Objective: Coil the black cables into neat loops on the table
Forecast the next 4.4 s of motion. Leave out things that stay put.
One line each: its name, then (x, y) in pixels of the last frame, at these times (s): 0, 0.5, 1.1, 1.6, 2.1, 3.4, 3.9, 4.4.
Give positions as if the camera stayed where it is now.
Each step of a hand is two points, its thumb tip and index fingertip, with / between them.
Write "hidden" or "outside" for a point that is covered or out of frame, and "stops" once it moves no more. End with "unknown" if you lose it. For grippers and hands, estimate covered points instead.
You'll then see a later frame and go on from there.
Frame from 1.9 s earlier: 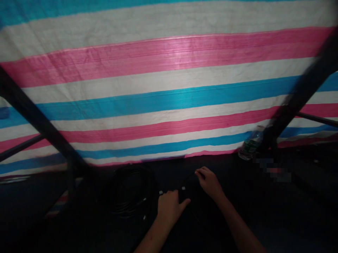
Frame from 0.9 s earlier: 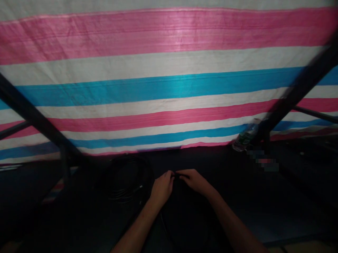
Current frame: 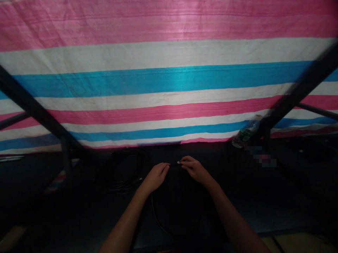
black cable: (177, 199) (177, 203) (176, 194) (176, 197) (182, 175) (188, 173) (187, 173) (184, 191)
left hand: (169, 166)/(172, 165) (173, 170)/(178, 169) (168, 166)/(171, 163) (173, 171)/(176, 170) (166, 163)/(168, 166) (171, 169)/(173, 171) (169, 167)/(171, 170) (174, 172)/(176, 168)
right hand: (183, 166)/(178, 164) (176, 172)/(171, 166) (186, 162)/(185, 167) (182, 166)/(181, 171) (198, 151)/(197, 158) (202, 149)/(200, 154) (195, 154)/(196, 158) (181, 167)/(182, 169)

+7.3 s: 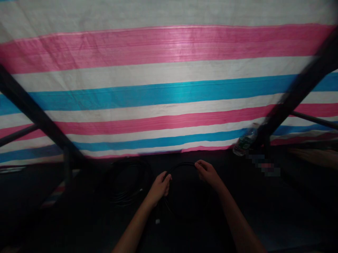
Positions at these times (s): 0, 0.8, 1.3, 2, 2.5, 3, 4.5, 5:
black cable: (184, 188) (182, 184) (182, 180) (176, 182) (176, 182) (158, 175) hidden hidden
bundle of coiled black cables: (127, 182) (127, 182) (127, 182) (129, 183) (132, 182) (136, 185) (154, 189) (187, 177)
left hand: (172, 174)/(171, 179) (164, 168)/(166, 175) (163, 168)/(164, 168) (136, 163)/(137, 161) (118, 168)/(116, 168) (126, 166)/(126, 167) (143, 170)/(145, 167) (141, 169)/(143, 170)
right hand: (195, 163)/(196, 168) (196, 160)/(197, 168) (198, 159)/(197, 168) (187, 167)/(186, 165) (187, 168)/(186, 166) (164, 162)/(162, 161) (168, 170)/(166, 164) (193, 163)/(190, 156)

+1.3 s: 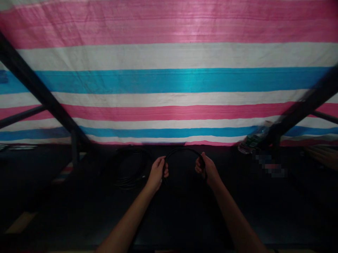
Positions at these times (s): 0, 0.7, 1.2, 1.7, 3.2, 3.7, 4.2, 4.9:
black cable: (184, 171) (178, 172) (178, 172) (161, 164) hidden hidden hidden hidden
bundle of coiled black cables: (130, 168) (132, 169) (134, 168) (136, 172) (152, 178) (188, 169) (198, 170) (213, 170)
left hand: (166, 159)/(167, 158) (139, 151)/(140, 149) (121, 155)/(120, 154) (129, 153)/(129, 155) (146, 159)/(148, 156) (144, 158)/(145, 159) (183, 170)/(177, 159) (174, 167)/(177, 165)
right hand: (201, 152)/(200, 161) (190, 160)/(188, 158) (189, 160)/(189, 158) (168, 152)/(165, 151) (170, 161)/(168, 155) (195, 156)/(193, 149) (194, 154)/(191, 149) (215, 159)/(212, 153)

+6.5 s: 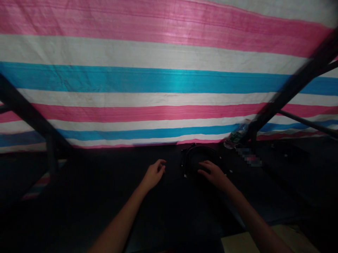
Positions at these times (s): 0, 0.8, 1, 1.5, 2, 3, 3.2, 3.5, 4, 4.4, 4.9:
black cable: hidden (211, 159) (209, 161) (183, 158) (183, 163) (187, 161) (188, 161) (186, 164) (165, 181) (168, 185) (168, 194)
left hand: (165, 167)/(166, 163) (165, 166)/(167, 165) (166, 165)/(168, 166) (154, 155)/(166, 160) (159, 157)/(165, 159) (165, 163)/(165, 162) (165, 163)/(165, 162) (156, 157)/(155, 153) (157, 160)/(157, 167) (156, 165)/(159, 164) (157, 165)/(159, 164)
right hand: (200, 169)/(197, 163) (209, 143)/(205, 142) (210, 138)/(205, 137) (189, 143)/(188, 146) (190, 151)/(189, 143) (197, 147)/(193, 144) (196, 145)/(194, 144) (190, 146)/(186, 145) (170, 161)/(169, 165) (173, 163)/(172, 163) (166, 163)/(161, 164)

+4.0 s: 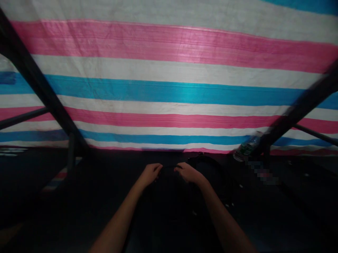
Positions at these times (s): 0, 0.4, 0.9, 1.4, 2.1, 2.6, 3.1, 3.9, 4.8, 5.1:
black cable: (170, 188) (173, 193) (173, 203) (176, 203) (180, 198) (178, 198) (181, 194) (181, 194) (180, 197) (179, 193)
left hand: (163, 166)/(163, 173) (163, 170)/(165, 170) (163, 171)/(166, 170) (166, 174)/(158, 182) (158, 165)/(151, 175) (167, 173)/(160, 181) (153, 165)/(145, 174) (156, 166)/(148, 174) (169, 177)/(166, 183) (161, 167)/(153, 177)
right hand: (176, 169)/(175, 172) (179, 171)/(178, 171) (172, 170)/(168, 171) (170, 169)/(175, 175) (172, 170)/(178, 177) (171, 169)/(176, 178) (177, 165)/(184, 173) (178, 164)/(185, 173) (171, 170)/(174, 179) (178, 164)/(183, 173)

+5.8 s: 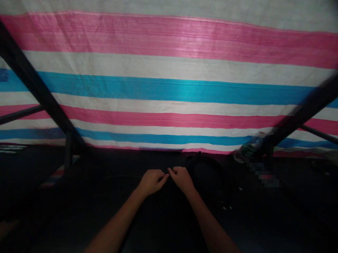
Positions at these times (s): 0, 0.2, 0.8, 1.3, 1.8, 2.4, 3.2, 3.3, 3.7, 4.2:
black cable: (174, 197) (172, 196) (175, 190) (171, 195) (171, 187) (169, 194) (165, 184) (164, 187) (163, 193) (161, 181)
left hand: (167, 175)/(162, 182) (167, 175)/(161, 182) (150, 162)/(143, 172) (169, 176)/(164, 182) (145, 159)/(137, 169) (166, 172)/(161, 180) (142, 156)/(138, 167) (149, 160)/(145, 170) (165, 172)/(159, 180) (139, 157)/(134, 168)
right hand: (169, 169)/(175, 177) (168, 169)/(174, 178) (181, 162)/(187, 171) (168, 169)/(174, 178) (175, 165)/(181, 174) (167, 170)/(172, 179) (172, 166)/(177, 176) (170, 167)/(175, 177) (166, 172)/(172, 182) (171, 170)/(178, 180)

